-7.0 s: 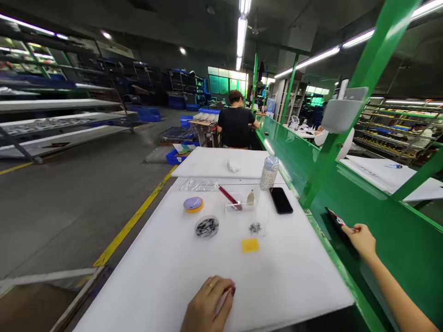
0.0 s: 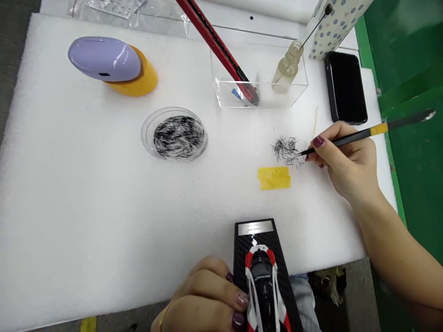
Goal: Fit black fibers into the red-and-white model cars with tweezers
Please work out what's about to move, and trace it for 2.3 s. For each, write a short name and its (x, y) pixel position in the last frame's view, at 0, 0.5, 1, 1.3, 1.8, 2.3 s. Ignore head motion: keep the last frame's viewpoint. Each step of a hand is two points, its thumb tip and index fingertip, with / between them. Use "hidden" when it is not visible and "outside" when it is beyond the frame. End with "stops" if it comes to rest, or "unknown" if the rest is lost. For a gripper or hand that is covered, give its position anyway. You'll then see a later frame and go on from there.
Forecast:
black tweezers with yellow band: (363, 135) (349, 127) (374, 203) (359, 235) (379, 193) (345, 180)
right hand: (313, 135)/(316, 147) (291, 138)/(312, 144) (311, 209)/(320, 211) (289, 250)/(304, 244) (313, 191)/(321, 195) (293, 174)/(304, 179)

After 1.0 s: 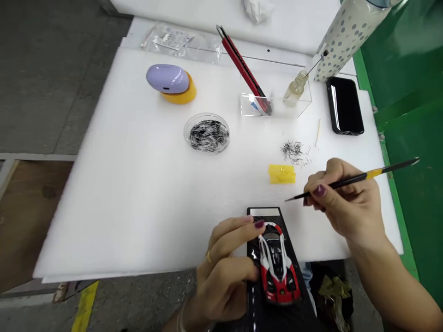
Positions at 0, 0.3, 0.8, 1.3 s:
black tweezers with yellow band: (354, 180) (343, 198) (362, 178) (338, 171)
right hand: (310, 186)/(318, 191) (294, 211)/(305, 212) (312, 177)/(320, 183) (297, 166)/(307, 173)

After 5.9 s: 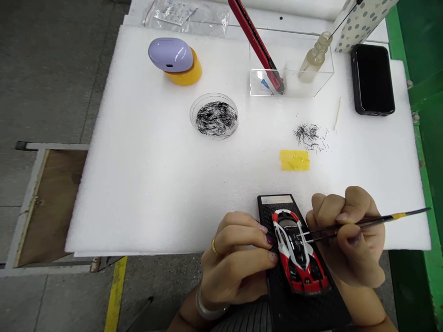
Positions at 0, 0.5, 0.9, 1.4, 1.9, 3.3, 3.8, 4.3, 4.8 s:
red-and-white model car on black base: (321, 252) (344, 248) (335, 241) (331, 241) (349, 237) (362, 249) (359, 249) (359, 250) (349, 250)
black tweezers with yellow band: (367, 223) outside (407, 281) (393, 272) (423, 265) (427, 261) (426, 261) (425, 261) (422, 263)
right hand: (345, 225)/(348, 231) (386, 267)/(385, 252) (346, 256)/(376, 257) (339, 257)/(369, 259) (360, 242)/(383, 240) (372, 247)/(383, 233) (369, 247)/(384, 236) (369, 246)/(383, 235) (364, 247)/(378, 237)

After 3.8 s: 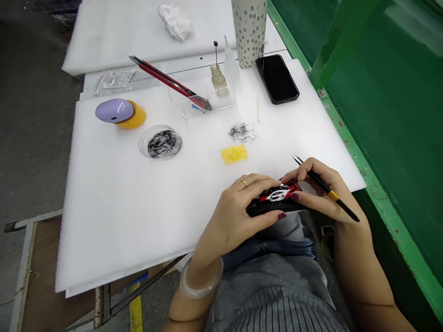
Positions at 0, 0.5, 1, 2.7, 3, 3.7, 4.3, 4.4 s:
red-and-white model car on black base: (275, 197) (274, 198) (266, 202) hidden (408, 232) stops
black tweezers with yellow band: (327, 189) (327, 190) (326, 192) hidden (391, 165) (356, 158) (351, 162) (351, 162)
left hand: (281, 212)/(281, 185) (276, 219)/(269, 183) (263, 217)/(256, 189) (255, 210)/(251, 196) (266, 218)/(255, 193) (266, 222)/(258, 190) stops

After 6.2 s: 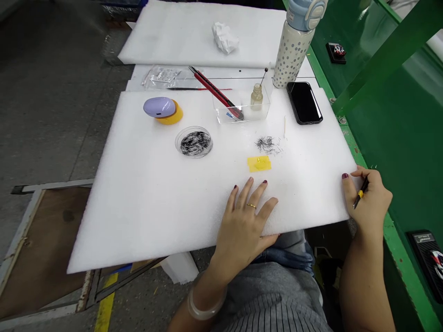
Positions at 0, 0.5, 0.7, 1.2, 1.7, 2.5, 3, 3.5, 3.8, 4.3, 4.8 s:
black tweezers with yellow band: (363, 191) (363, 190) (363, 190) (363, 189) (363, 189) (363, 189) (391, 165) (320, 118) (320, 119) (312, 120) (336, 119)
right hand: (345, 177)/(352, 176) (346, 177)/(352, 176) (345, 177)/(352, 176) (346, 177)/(353, 176) (346, 178)/(353, 177) (346, 178)/(353, 177) (382, 137)/(345, 136) (293, 123)/(300, 129) (295, 125)/(301, 128) (283, 124)/(293, 131) (309, 114)/(317, 125)

